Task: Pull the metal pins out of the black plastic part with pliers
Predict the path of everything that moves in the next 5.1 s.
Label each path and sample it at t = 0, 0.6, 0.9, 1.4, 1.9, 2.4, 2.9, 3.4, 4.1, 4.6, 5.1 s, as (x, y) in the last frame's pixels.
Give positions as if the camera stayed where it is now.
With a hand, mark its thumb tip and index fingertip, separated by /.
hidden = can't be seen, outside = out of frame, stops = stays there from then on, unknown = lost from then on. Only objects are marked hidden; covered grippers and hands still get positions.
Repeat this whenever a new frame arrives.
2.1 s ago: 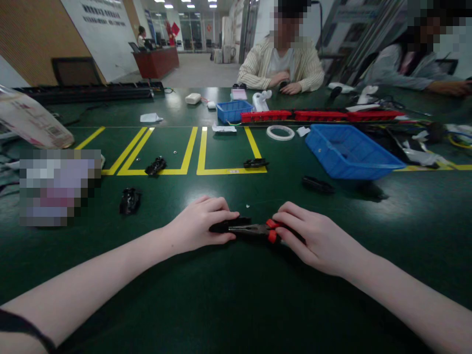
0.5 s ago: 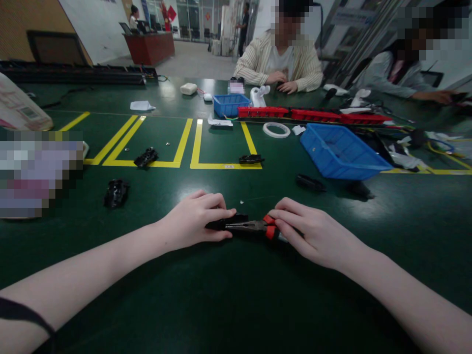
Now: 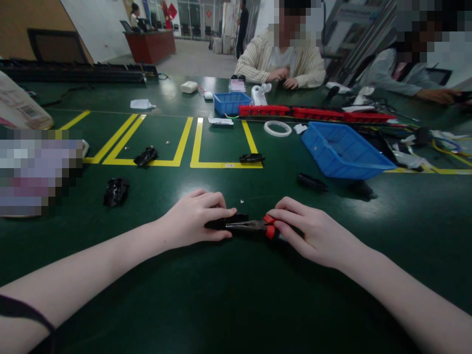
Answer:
red-handled needle-nose pliers: (269, 226) (276, 219) (278, 205) stops
black plastic part: (226, 222) (226, 222) (230, 221) (230, 221) (230, 222) (224, 219) (221, 217) (223, 218) (229, 233) (227, 231) (223, 232)
small metal pin: hidden hidden hidden hidden hidden hidden hidden (242, 209) (238, 231) (237, 236) hidden
left hand: (226, 230)/(235, 212) (225, 229)/(229, 216) (224, 225)/(227, 219) (221, 228)/(225, 221) (231, 225)/(234, 227) (241, 223)/(246, 221) (238, 219)/(245, 219) (234, 227)/(239, 195) (234, 245)/(233, 224) stops
right hand: (276, 221)/(264, 218) (275, 229)/(274, 208) (277, 216)/(278, 197) (274, 219)/(272, 192) (256, 232)/(244, 227) (243, 227)/(239, 222) (234, 221)/(229, 223) (247, 210)/(244, 211) (246, 229)/(242, 231) (244, 232)/(240, 234) (237, 236)/(234, 239)

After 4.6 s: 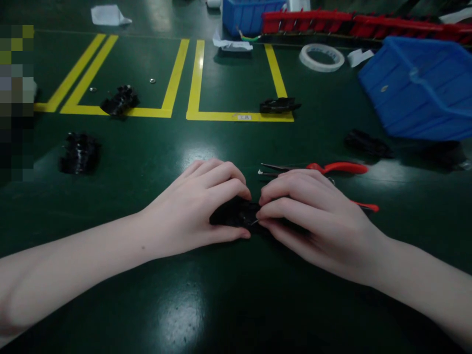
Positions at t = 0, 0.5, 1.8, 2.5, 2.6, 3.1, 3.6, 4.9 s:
red-handled needle-nose pliers: (316, 173) (316, 173) (315, 173) (308, 194) (302, 197) (299, 198) (299, 199) (295, 192)
black plastic part: (239, 212) (234, 214) (236, 190) stops
left hand: (249, 231)/(248, 203) (251, 232)/(244, 203) (239, 203)/(232, 178) (238, 205)/(236, 178) (238, 205)/(236, 178) (238, 205)/(236, 178) (238, 205)/(236, 179) (242, 206)/(261, 180)
right hand: (265, 217)/(260, 220) (256, 224)/(249, 226) (292, 202)/(276, 176) (320, 210)/(325, 178) (314, 214)/(318, 183) (311, 214)/(312, 184) (307, 217)/(310, 190) (325, 196)/(306, 183)

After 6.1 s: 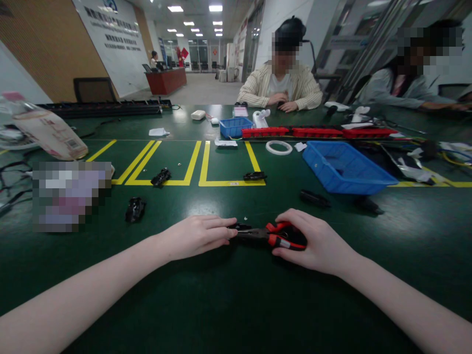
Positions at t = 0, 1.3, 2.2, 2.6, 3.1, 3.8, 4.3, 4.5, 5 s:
red-handled needle-nose pliers: (271, 234) (271, 235) (272, 233) (274, 233) (272, 234) (271, 233) (287, 221) (282, 220) (286, 222)
black plastic part: (237, 229) (228, 230) (229, 230) (228, 230) (228, 230) (228, 230) (228, 222) (226, 222) (227, 228)
left hand: (224, 242)/(235, 235) (221, 240)/(236, 218) (226, 240)/(237, 225) (226, 239)/(237, 225) (226, 238)/(237, 224) (225, 238)/(237, 222) (228, 228)/(235, 217) (230, 227)/(234, 219) (228, 237)/(236, 221)
right hand: (276, 248)/(275, 225) (274, 246)/(274, 226) (279, 236)/(276, 226) (281, 235)/(276, 225) (290, 230)/(276, 224) (274, 250)/(274, 221) (284, 230)/(285, 205) (282, 227)/(278, 198) (286, 232)/(277, 207)

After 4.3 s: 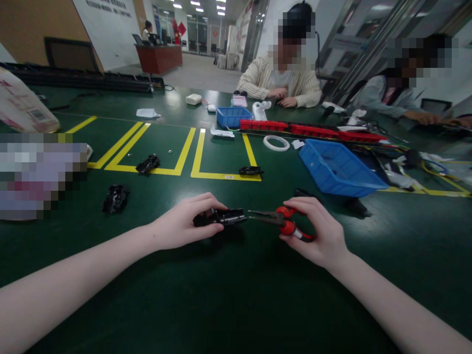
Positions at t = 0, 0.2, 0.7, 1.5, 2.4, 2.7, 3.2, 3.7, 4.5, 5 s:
red-handled needle-nose pliers: (284, 220) (278, 218) (283, 221) (275, 225) (265, 236) (264, 237) (263, 238) stops
black plastic part: (221, 217) (220, 217) (220, 224) (223, 232) (223, 235) (223, 235) stops
left hand: (222, 225)/(229, 212) (223, 223)/(228, 214) (220, 234)/(230, 217) (227, 246)/(230, 223) (226, 250)/(225, 229) (226, 250)/(224, 229) (226, 250)/(223, 229) (228, 255)/(217, 237) stops
right hand: (280, 229)/(284, 203) (277, 225)/(277, 195) (281, 230)/(275, 204) (270, 238)/(267, 212) (261, 249)/(262, 225) (258, 249)/(260, 225) (256, 252)/(259, 228) (268, 236)/(260, 231) (267, 235)/(261, 233) (264, 240)/(261, 235)

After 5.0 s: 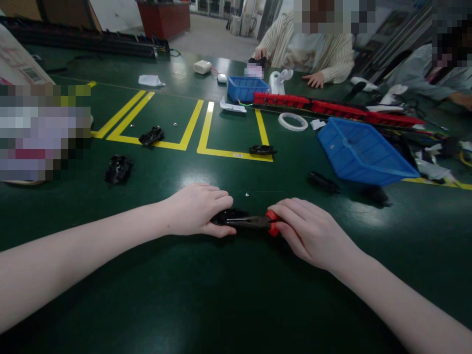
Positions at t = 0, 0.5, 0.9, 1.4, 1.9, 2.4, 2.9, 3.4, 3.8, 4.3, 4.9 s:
red-handled needle-nose pliers: (272, 222) (276, 221) (282, 216) (280, 212) (260, 205) (260, 210) (263, 207) (258, 210) (259, 209) (262, 209) (264, 206)
black plastic part: (229, 217) (229, 219) (232, 219) (227, 227) stops
left hand: (232, 230)/(221, 215) (230, 232)/(222, 215) (231, 230)/(227, 213) (232, 236)/(215, 221) (230, 236)/(214, 222) (236, 245)/(214, 221) (236, 247)/(217, 217) (235, 247)/(217, 217) (236, 247)/(217, 216) stops
right hand: (274, 221)/(270, 216) (265, 236)/(271, 208) (272, 222)/(270, 199) (269, 207)/(266, 196) (255, 198)/(252, 196) (252, 203)/(255, 204) (257, 200)/(258, 204) (254, 207)/(253, 206) (255, 207)/(252, 202) (257, 205)/(255, 202) (256, 203)/(254, 199)

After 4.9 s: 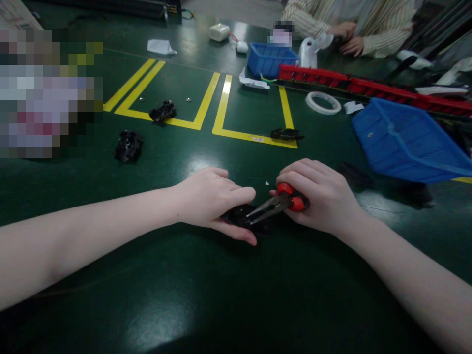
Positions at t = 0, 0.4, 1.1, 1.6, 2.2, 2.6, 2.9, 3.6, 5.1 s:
red-handled needle-nose pliers: (288, 199) (286, 201) (283, 205) (281, 206) (279, 208) (281, 204) (278, 205) (289, 202) (286, 198)
black plastic part: (243, 216) (242, 218) (242, 218) (243, 219) (242, 218) (241, 212) (241, 212) (242, 216) (242, 207)
left hand: (257, 245)/(236, 208) (257, 249)/(236, 209) (255, 248)/(237, 208) (254, 248)/(237, 209) (253, 247)/(236, 210) (254, 240)/(236, 205) (255, 239)/(235, 205) (254, 242)/(236, 209) (253, 228)/(239, 201)
right hand: (278, 194)/(277, 189) (280, 194)/(277, 192) (273, 197)/(277, 197) (272, 197)/(274, 196) (270, 199)/(273, 200) (273, 196)/(275, 199) (272, 197)/(272, 196) (283, 193)/(281, 191) (284, 192)/(283, 194)

